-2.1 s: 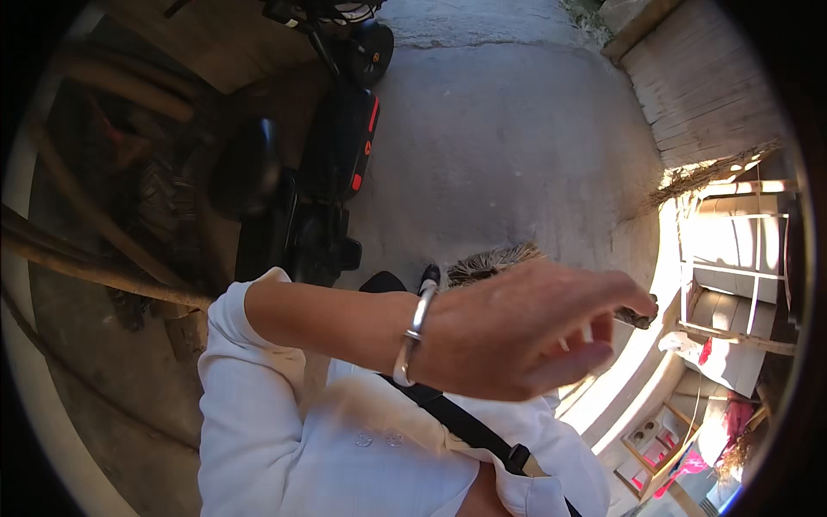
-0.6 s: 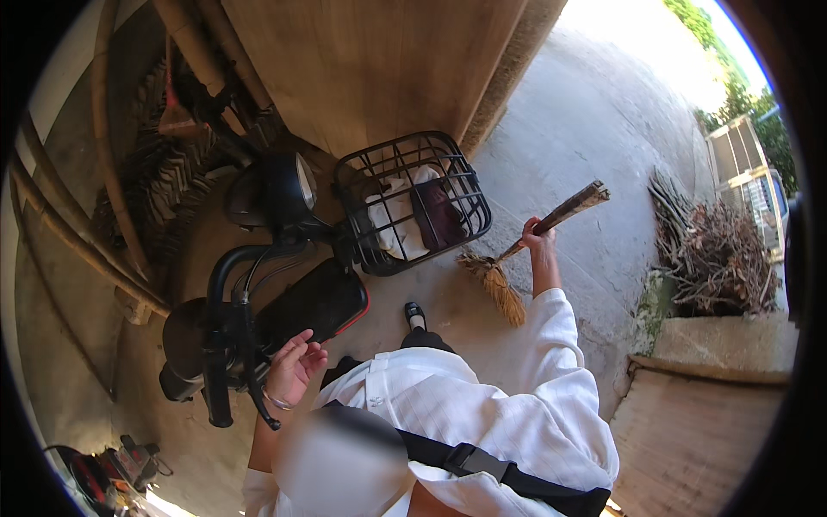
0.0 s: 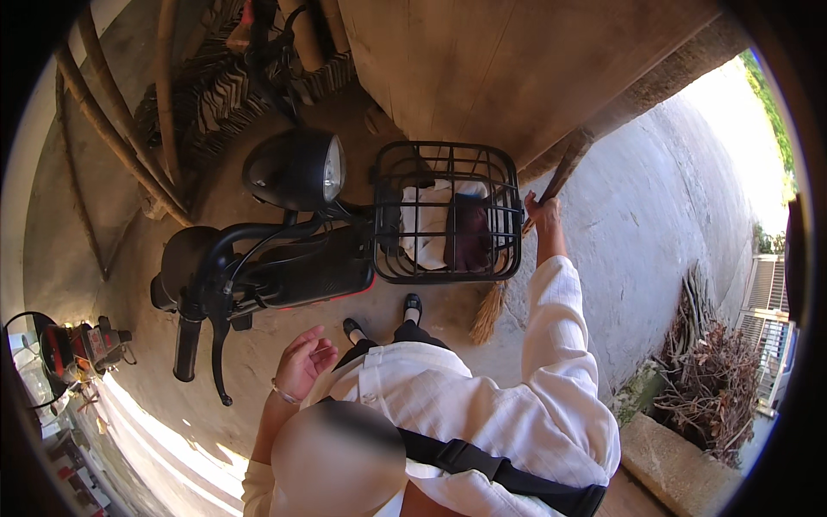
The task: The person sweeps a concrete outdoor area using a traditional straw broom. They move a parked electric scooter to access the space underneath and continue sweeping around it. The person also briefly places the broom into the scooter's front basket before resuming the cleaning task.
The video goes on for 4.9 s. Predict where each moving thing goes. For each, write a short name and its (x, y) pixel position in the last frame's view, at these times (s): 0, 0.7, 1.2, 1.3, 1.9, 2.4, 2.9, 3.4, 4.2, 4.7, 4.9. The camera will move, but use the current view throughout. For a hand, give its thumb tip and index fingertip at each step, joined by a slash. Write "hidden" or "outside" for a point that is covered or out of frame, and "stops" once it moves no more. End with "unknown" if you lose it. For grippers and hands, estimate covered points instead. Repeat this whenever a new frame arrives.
straw broom with long handle: (529, 225) (539, 221) (404, 335) stops
black electric scooter with front basket: (310, 269) (310, 269) (310, 269) (310, 269) (310, 269) (310, 269) (312, 271) (330, 264) (346, 267) (346, 264) (336, 270)
left hand: (313, 341)/(319, 330) (315, 340)/(323, 330) (276, 335)/(283, 327) (261, 327)/(267, 321) (207, 320)/(210, 312) (202, 339)/(202, 333) (203, 314)/(207, 313) (181, 308)/(194, 303) (188, 326)/(201, 320) (190, 337)/(203, 330) (192, 340)/(202, 334)
right hand: (550, 198)/(541, 194) (567, 199)/(549, 199) (416, 238)/(410, 235) (349, 275)/(341, 268) (201, 365)/(192, 354) (182, 375)/(190, 341) (184, 320)/(190, 317) (206, 356)/(205, 346) (242, 422)/(245, 410) (267, 447)/(277, 450) (277, 456)/(287, 458)

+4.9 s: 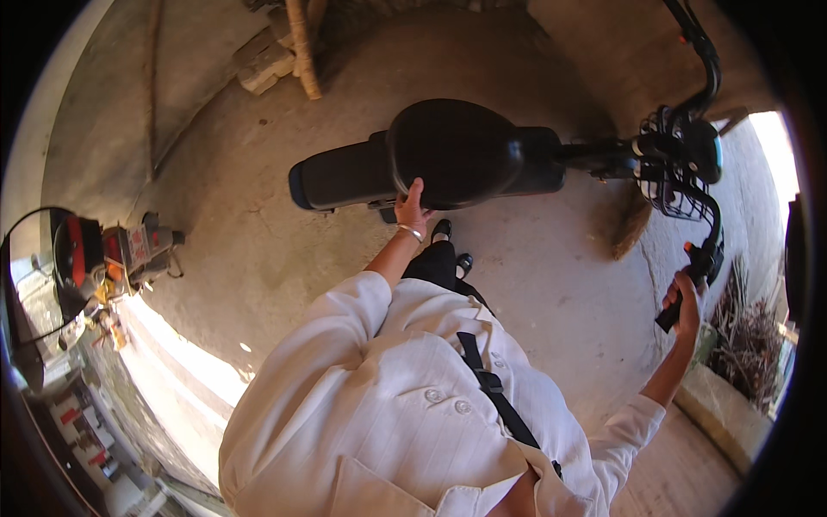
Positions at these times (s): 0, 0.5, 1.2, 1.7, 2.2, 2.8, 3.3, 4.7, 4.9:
black electric scooter with front basket: (510, 162) (489, 164) (480, 165) (474, 159) (486, 157) (492, 162) (488, 158) (466, 158) (467, 160)
left hand: (415, 182)/(411, 184) (380, 199)/(380, 197) (343, 197)/(345, 195) (346, 196)/(345, 195) (364, 189)/(363, 187) (365, 183)/(361, 184) (349, 184)/(349, 184) (328, 194)/(334, 192) (331, 197)/(336, 190)
right hand: (679, 271)/(681, 273) (685, 303)/(686, 298) (669, 308)/(671, 298) (675, 315)/(677, 304) (691, 298)/(691, 290) (695, 296)/(696, 288) (696, 298)/(698, 292) (697, 303)/(697, 296) (693, 305)/(695, 296)

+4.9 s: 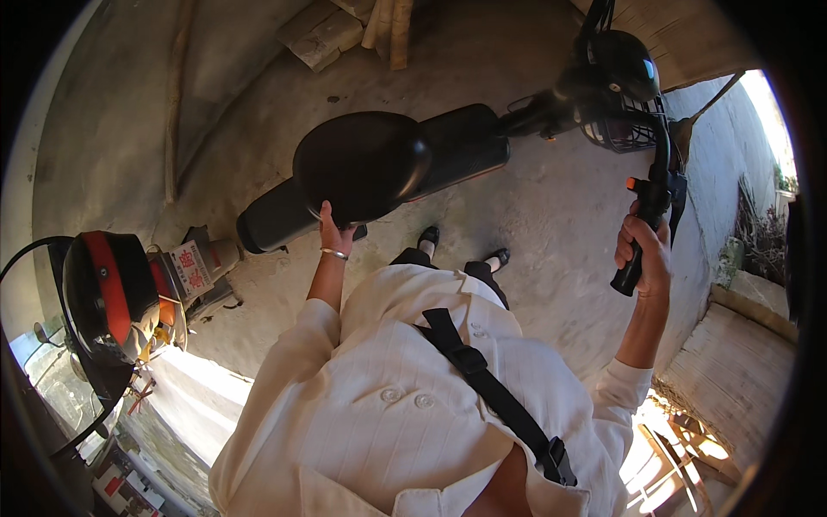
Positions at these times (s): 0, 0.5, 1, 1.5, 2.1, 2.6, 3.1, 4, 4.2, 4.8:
black electric scooter with front basket: (448, 147) (452, 150) (443, 146) (428, 148) (427, 147) (433, 143) stops
left hand: (326, 203)/(331, 198) (318, 191)/(327, 189) (313, 167)/(311, 176) (344, 236)/(344, 236) (360, 221)/(360, 217) (382, 235)/(376, 229) (443, 238)/(437, 228) (529, 196)/(524, 188) (567, 174)/(561, 167) (602, 162)/(591, 159)
right hand: (631, 219)/(634, 212) (624, 193)/(625, 190) (597, 61)/(595, 80) (567, 9)/(558, 24) (574, 5)/(574, 29) (606, 179)/(586, 171) (539, 346)/(537, 347) (641, 252)/(638, 251) (639, 267)/(638, 266) (689, 179)/(688, 176)

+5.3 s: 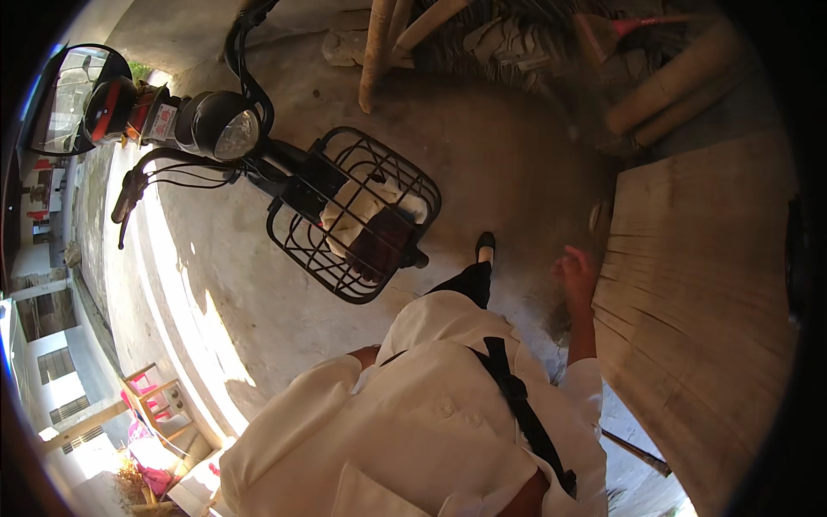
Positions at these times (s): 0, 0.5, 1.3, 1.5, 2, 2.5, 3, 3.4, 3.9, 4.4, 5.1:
black electric scooter with front basket: (287, 171) (287, 171) (287, 171) (291, 175) (296, 169) (292, 154) (304, 163) (307, 165) (324, 175) (319, 175) (328, 175)
left hand: (384, 354)/(385, 347) (434, 336)/(431, 332) (476, 205)/(472, 210) (454, 177)/(451, 183) (372, 52)/(350, 50) (243, 20)/(233, 39) (209, 48)/(208, 56) (199, 58)/(197, 71) (202, 43)/(203, 60) (198, 43)/(198, 61) (200, 40)/(217, 53)
right hand: (568, 262)/(568, 253) (503, 130)/(497, 128) outside outside outside (256, 7)/(254, 5) (275, 54)/(259, 58) (233, 93)/(230, 96) (211, 126)/(197, 134) (200, 126)/(186, 128) (198, 132)/(197, 137)

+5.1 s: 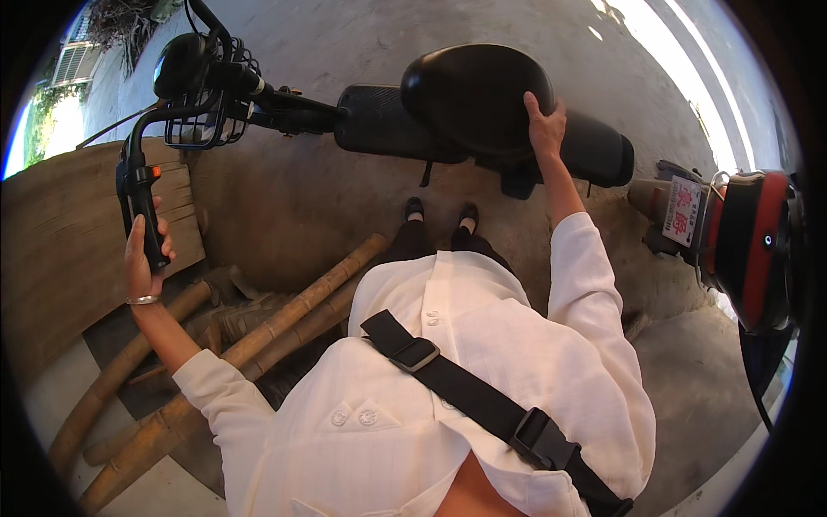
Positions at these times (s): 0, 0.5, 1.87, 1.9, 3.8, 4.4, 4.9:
black electric scooter with front basket: (394, 123) (403, 127) (374, 94) (374, 95) (361, 92) (350, 77) (350, 77)
left hand: (140, 217)/(158, 200) (144, 212)/(157, 194) (182, 272)/(192, 257) (182, 272)/(192, 257) (229, 350)/(237, 360) (361, 84)/(357, 95) (338, 9)/(336, 17)
right hand: (527, 95)/(559, 98) (529, 93)/(559, 95) (542, 139)/(561, 135) (542, 140)/(562, 137) (485, 54)/(486, 54) outside outside

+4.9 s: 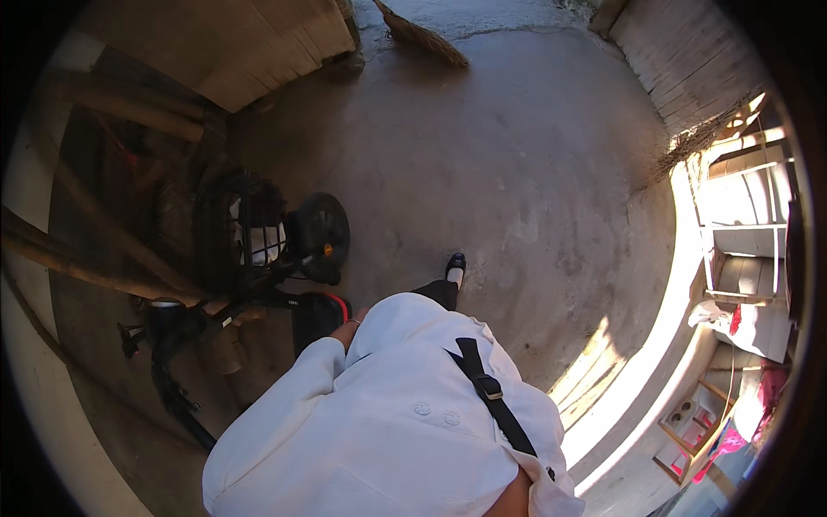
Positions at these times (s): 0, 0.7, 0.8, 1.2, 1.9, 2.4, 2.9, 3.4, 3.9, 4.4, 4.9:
straw broom with long handle: (390, 18) (390, 18) (390, 18) (390, 18) (385, 10) (396, 17) outside (399, 45) (394, 36) (398, 35) (401, 52)
left hand: (379, 312)/(379, 303) (417, 233)/(417, 231) (417, 204)/(418, 203) (422, 169)/(421, 176) (411, 88)/(406, 97) (499, 65)/(492, 73) (504, 63)/(497, 72) (539, 72)/(536, 82) (540, 43)/(536, 50) (553, 39)/(550, 47) (513, 0)/(509, 9)
right hand: (499, 351)/(503, 347) (558, 190)/(559, 189) (555, 156)/(555, 156) (447, 32)/(443, 31) outside outside outside (432, 3)/outside outside outside (424, 28)/(427, 26)

